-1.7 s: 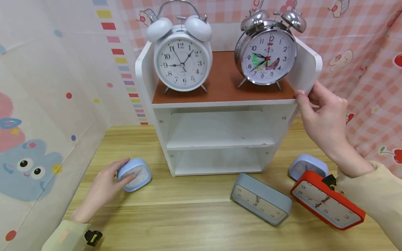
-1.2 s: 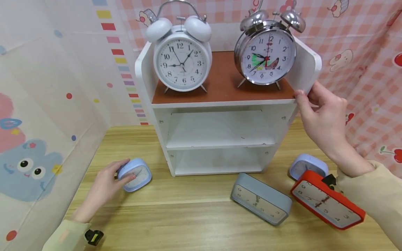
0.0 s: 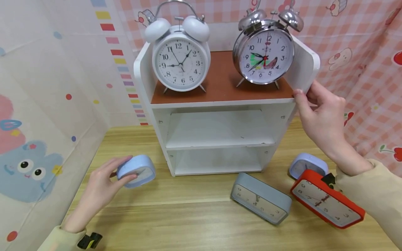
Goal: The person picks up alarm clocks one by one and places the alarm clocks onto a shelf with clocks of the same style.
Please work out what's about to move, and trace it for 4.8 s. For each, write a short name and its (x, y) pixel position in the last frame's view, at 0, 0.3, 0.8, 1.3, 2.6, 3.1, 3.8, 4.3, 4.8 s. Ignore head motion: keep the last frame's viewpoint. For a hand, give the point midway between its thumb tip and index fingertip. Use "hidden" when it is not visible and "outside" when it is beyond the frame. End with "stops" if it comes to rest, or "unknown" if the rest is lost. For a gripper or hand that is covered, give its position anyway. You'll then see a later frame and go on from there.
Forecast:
small light blue square alarm clock: (136, 171) (139, 172) (152, 174) (167, 167) (188, 140) (191, 133) (194, 131) stops
left hand: (136, 165) (139, 167) (151, 170) (165, 164) (188, 138) (190, 130) (194, 127) stops

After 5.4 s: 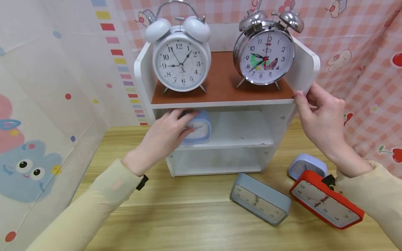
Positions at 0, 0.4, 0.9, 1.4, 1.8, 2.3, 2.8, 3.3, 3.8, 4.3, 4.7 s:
left hand: (196, 122) (196, 121) (195, 120) (195, 119) (194, 119) (195, 125) (179, 128) (149, 109) (140, 85) (145, 78) (146, 70)
right hand: (290, 88) (290, 88) (290, 88) (290, 88) (290, 88) (289, 89) (292, 89) (300, 104) (298, 133) (297, 151) (295, 155)

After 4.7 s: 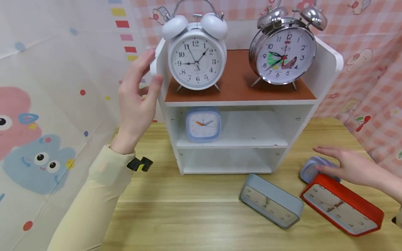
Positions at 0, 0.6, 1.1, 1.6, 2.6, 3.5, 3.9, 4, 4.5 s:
small periwinkle square alarm clock: (320, 172) (320, 172) (320, 171) (320, 172) (319, 166) (335, 155) (335, 158) (334, 159) (320, 165)
right hand: (308, 157) (311, 161) (315, 163) (314, 163) (312, 158) (325, 147) (329, 150) (327, 152) (315, 160)

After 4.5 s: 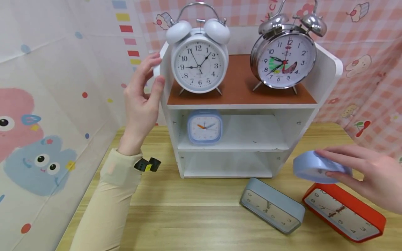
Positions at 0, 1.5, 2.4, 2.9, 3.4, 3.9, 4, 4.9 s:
small periwinkle square alarm clock: (321, 167) (288, 151) (274, 137) (271, 135) (267, 135) (266, 134) (266, 134) (265, 129)
right hand: (316, 163) (286, 150) (270, 137) (266, 133) (262, 133) (260, 131) (260, 130) (261, 125)

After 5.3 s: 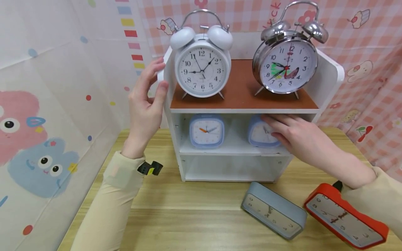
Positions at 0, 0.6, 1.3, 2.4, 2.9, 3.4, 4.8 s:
right hand: (264, 127) (265, 126) (263, 127) (260, 131) (263, 147) (263, 166) (264, 194)

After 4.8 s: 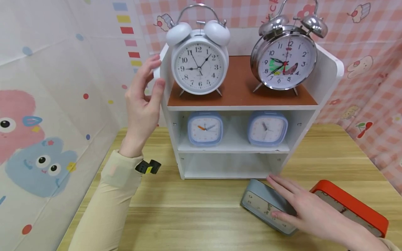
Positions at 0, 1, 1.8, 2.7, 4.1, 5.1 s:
gray-blue rectangular alarm clock: (273, 207) (273, 206) (272, 206) (259, 196) (228, 176) (218, 169)
right hand: (263, 192) (271, 196) (269, 196) (254, 188) (226, 172) (217, 167)

